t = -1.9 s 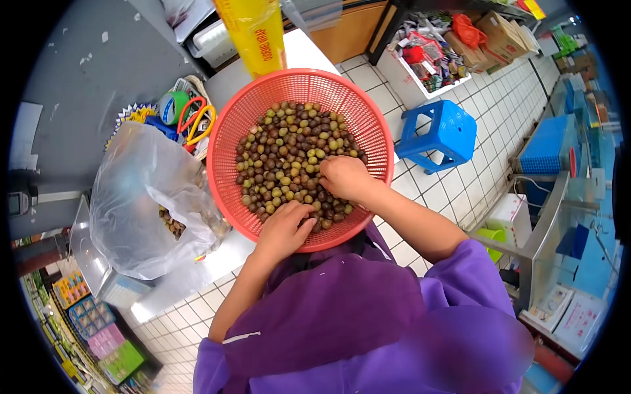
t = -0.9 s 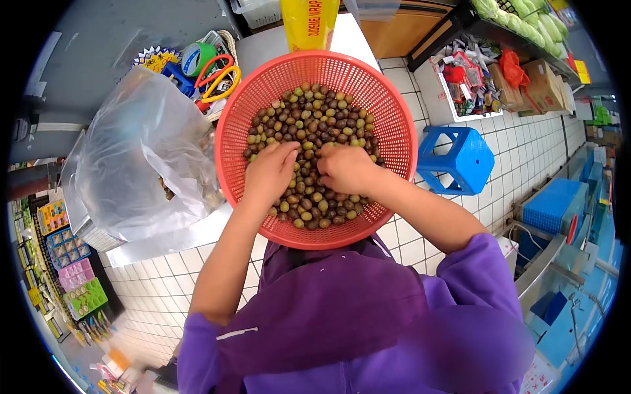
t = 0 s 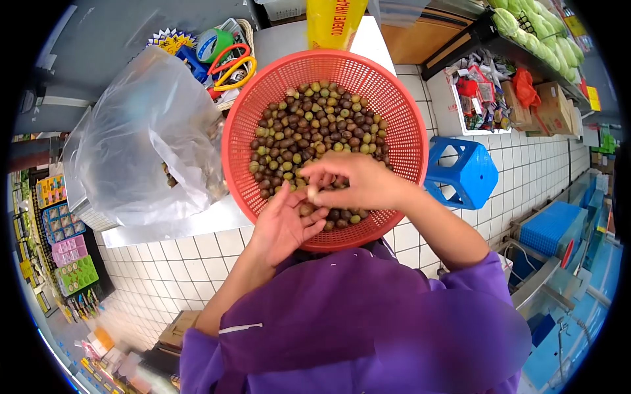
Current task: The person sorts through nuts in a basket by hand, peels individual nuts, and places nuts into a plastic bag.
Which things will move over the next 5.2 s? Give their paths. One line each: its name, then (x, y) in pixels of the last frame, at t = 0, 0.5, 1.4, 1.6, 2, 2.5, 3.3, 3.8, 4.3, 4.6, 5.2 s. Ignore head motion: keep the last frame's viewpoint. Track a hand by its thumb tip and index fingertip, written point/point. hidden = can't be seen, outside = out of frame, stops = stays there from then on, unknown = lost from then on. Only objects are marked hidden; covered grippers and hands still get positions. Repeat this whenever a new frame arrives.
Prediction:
olive-brown round nut: (307, 209) (298, 229) hidden hidden hidden hidden hidden hidden hidden hidden hidden
brown round nut: hidden hidden hidden hidden hidden hidden (322, 183) (329, 194) (325, 207) hidden hidden
left hand: (287, 182)/(317, 191) (296, 205)/(304, 223) (132, 168)/(130, 148) (135, 170)/(143, 143) (257, 214)/(265, 190) (287, 168)/(286, 151) (327, 192)/(324, 170) (326, 203)/(335, 180) (327, 217)/(333, 197) (320, 230)/(325, 211) (176, 228)/(165, 213)
right hand: (322, 195)/(313, 183) (292, 167)/(289, 163) (269, 166)/(265, 161) (260, 176)/(261, 164) (267, 175)/(268, 161) (305, 156)/(300, 151) (338, 172)/(336, 172) (332, 192)/(327, 173) (333, 205)/(320, 187) (324, 219)/(315, 207) (308, 145)/(305, 139)

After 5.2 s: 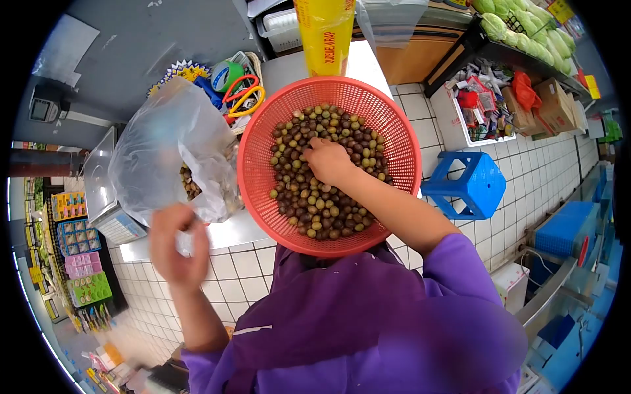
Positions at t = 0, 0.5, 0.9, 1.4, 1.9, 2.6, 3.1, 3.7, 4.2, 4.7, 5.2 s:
pale partly peeled nut: hidden hidden hidden hidden hidden (320, 173) (303, 166) hidden hidden (304, 201) (292, 208)
left hand: (196, 223)/(188, 207) (274, 225)/(290, 205) (330, 242)/(333, 205) (324, 207)/(325, 189) (325, 158)/(320, 156) (321, 176)/(316, 175) (302, 166)/(297, 157) (311, 205)/(313, 200) (314, 225)/(309, 217) (297, 179)/(314, 185) (296, 180)/(302, 187)
right hand: (314, 163)/(311, 159) (291, 199)/(284, 190) (371, 161)/(368, 142) (329, 152)/(331, 146) (376, 176)/(370, 167) (386, 159)/(379, 155) (375, 189)/(373, 181) (334, 179)/(326, 173) (353, 179)/(348, 175) (322, 174)/(320, 163) (357, 137)/(352, 125)

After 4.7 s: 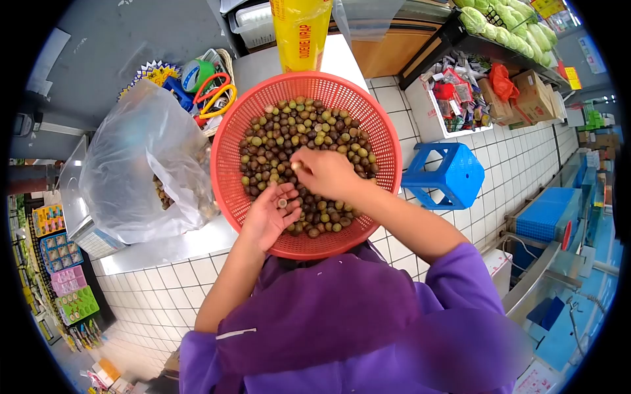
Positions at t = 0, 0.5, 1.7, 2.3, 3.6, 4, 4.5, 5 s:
pale partly peeled nut: (282, 203) (270, 211) hidden hidden hidden hidden hidden hidden
olive-green round nut: hidden hidden hidden hidden hidden (329, 167) (317, 192) (139, 184)
left hand: (274, 181)/(291, 186) (272, 182)/(279, 189) (282, 193)/(286, 186) (302, 212)/(300, 191) (267, 215)/(277, 205) (302, 213)/(304, 202) (326, 201)/(322, 179) (136, 194)/(124, 172)
right hand: (299, 174)/(296, 163) (333, 134)/(328, 121) (306, 200)/(300, 183) (310, 201)/(308, 195) (314, 159)/(313, 148) (337, 166)/(324, 158) (328, 180)/(325, 192) (332, 149)/(328, 144)

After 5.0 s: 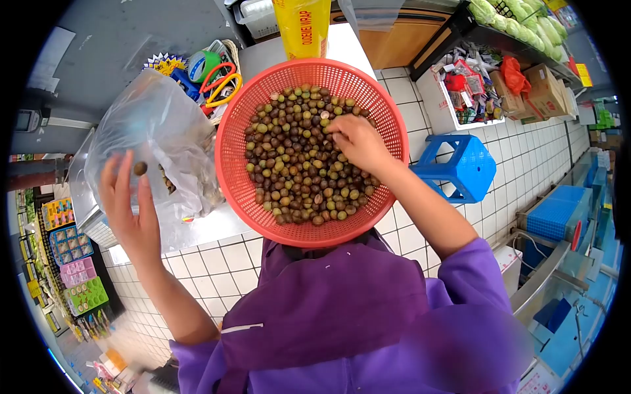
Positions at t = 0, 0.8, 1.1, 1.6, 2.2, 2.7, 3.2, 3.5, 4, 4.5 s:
pale yellow peeled nut: hidden hidden (338, 142) (287, 196) (136, 162) hidden hidden hidden hidden hidden
left hand: (137, 178)/(125, 157) (302, 171)/(302, 162) (290, 190)/(283, 185) (277, 214)/(260, 208) (125, 183)/(120, 170) (275, 185)/(275, 175) (207, 207)/(209, 192) (114, 173)/(111, 152) (286, 182)/(285, 157) (292, 215)/(289, 188)
right hand: (337, 136)/(333, 131) (337, 154)/(339, 151) (337, 144)/(337, 139) (295, 205)/(290, 188) (314, 150)/(307, 142) (286, 196)/(285, 190) (299, 132)/(292, 123) (299, 144)/(294, 142) (290, 166)/(295, 154) (292, 214)/(298, 207)

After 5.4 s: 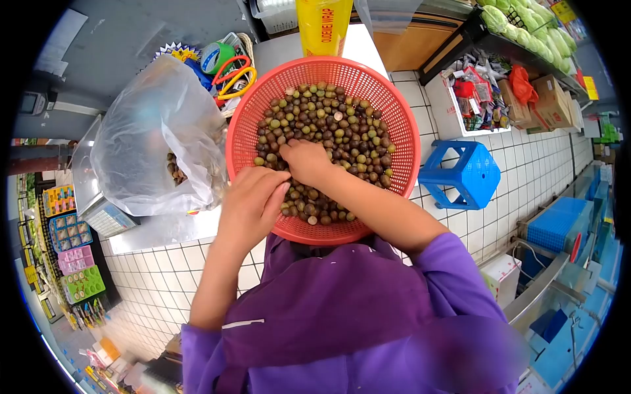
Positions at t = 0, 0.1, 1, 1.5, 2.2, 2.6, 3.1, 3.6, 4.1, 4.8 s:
olive-brown round nut: hidden hidden hidden hidden (295, 183) (289, 200) hidden hidden hidden hidden
left hand: (284, 188)/(286, 175) (290, 187)/(289, 176) (292, 206)/(293, 186) (185, 207)/(185, 189) (295, 188)/(295, 178) (295, 210)/(294, 193) (308, 218)/(298, 212) (295, 240)/(292, 227) (202, 214)/(202, 199) (286, 197)/(274, 176)
right hand: (288, 161)/(287, 154) (303, 162)/(301, 158) (305, 194)/(303, 181) (300, 143)/(297, 136) (306, 194)/(300, 171) (304, 202)/(299, 183) (314, 192)/(312, 180) (298, 219)/(283, 200) (316, 116)/(312, 105) (279, 178)/(279, 181)

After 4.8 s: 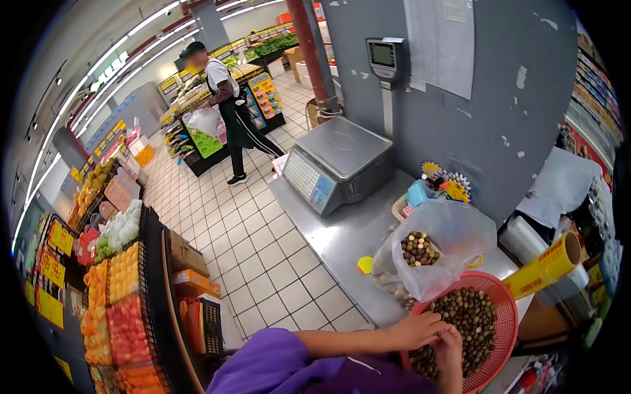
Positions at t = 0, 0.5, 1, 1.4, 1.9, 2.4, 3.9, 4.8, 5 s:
left hand: (436, 338)/(445, 324) (439, 276)/(447, 257) (418, 355)/(418, 351) (410, 374)/(426, 363) (415, 358)/(430, 355) (427, 325)/(438, 323) (424, 332)/(427, 329) (428, 348)/(441, 348) (421, 340)/(433, 342)
right hand: (443, 327)/(439, 328) (414, 348)/(421, 328) (456, 331)/(459, 319) (467, 350)/(472, 340) (460, 370)/(467, 364) (444, 327)/(446, 323) (458, 306)/(471, 286) (463, 334)/(465, 329) (464, 348)/(465, 340)

